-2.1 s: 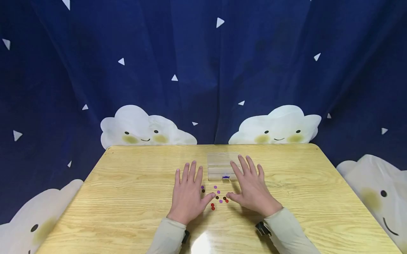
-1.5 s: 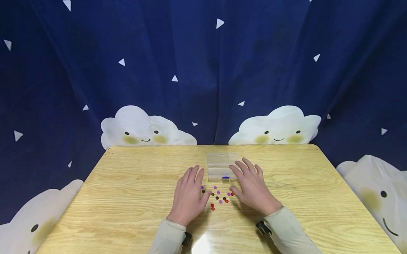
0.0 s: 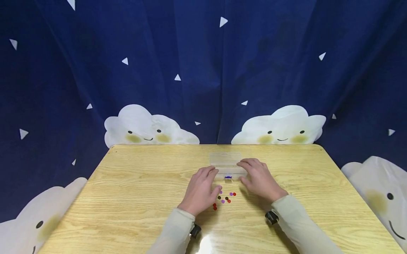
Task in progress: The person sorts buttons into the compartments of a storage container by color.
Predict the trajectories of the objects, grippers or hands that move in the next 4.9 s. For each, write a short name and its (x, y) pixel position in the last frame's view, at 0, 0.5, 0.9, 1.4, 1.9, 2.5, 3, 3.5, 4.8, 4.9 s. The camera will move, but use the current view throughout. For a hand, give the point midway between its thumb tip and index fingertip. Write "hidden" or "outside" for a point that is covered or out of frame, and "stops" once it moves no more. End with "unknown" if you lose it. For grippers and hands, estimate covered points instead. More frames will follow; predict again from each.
left hand: (221, 177) (227, 177) (230, 173) (236, 173) (238, 173) (236, 173) (235, 173) (230, 172) (214, 180) (214, 181)

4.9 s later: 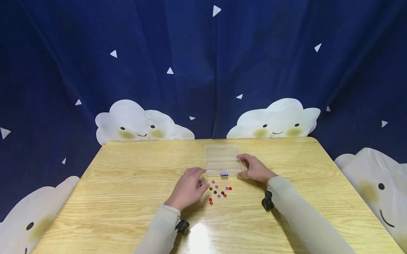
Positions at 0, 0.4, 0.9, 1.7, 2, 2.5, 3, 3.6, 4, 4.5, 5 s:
left hand: (209, 176) (204, 181) (200, 181) (199, 179) (199, 181) (202, 179) (202, 180) (203, 181) (202, 182) stops

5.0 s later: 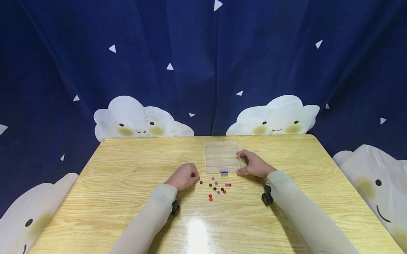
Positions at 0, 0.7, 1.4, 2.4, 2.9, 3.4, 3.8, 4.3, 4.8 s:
purple button: hidden (201, 176) (205, 172) (210, 163) (213, 159) (218, 157) (223, 159) (227, 161) (231, 161)
left hand: (200, 180) (203, 178) (207, 172) (213, 163) (215, 159) (220, 158) (224, 159) (229, 162) (232, 162)

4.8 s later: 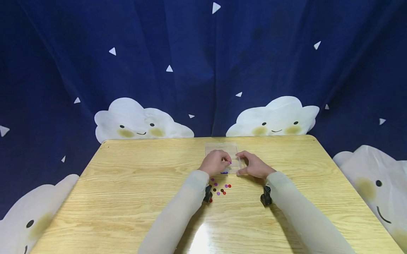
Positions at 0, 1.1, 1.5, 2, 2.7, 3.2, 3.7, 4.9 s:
left hand: (232, 163) (232, 165) (232, 165) (233, 165) (229, 174) (219, 180) (208, 181) (213, 185)

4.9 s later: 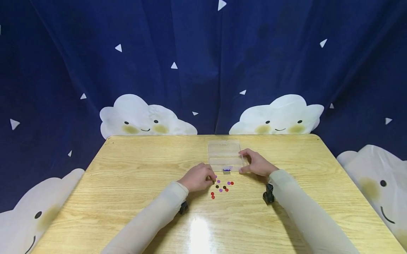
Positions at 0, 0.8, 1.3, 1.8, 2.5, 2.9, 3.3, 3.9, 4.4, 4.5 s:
dark brown button: (214, 182) (214, 183) (214, 183) (215, 179) (212, 172) (212, 168) (211, 164) (210, 159) (214, 157) (214, 157)
left hand: (216, 183) (214, 183) (214, 183) (217, 179) (213, 172) (214, 168) (213, 165) (212, 160) (215, 157) (216, 157)

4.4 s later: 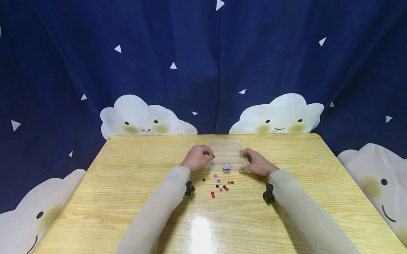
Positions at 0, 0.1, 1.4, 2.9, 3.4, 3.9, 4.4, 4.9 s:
dark brown button: (214, 157) (214, 157) (223, 154) hidden (221, 161) stops
left hand: (215, 157) (216, 157) (223, 155) (222, 156) (216, 156) (215, 163) (219, 178) (226, 184)

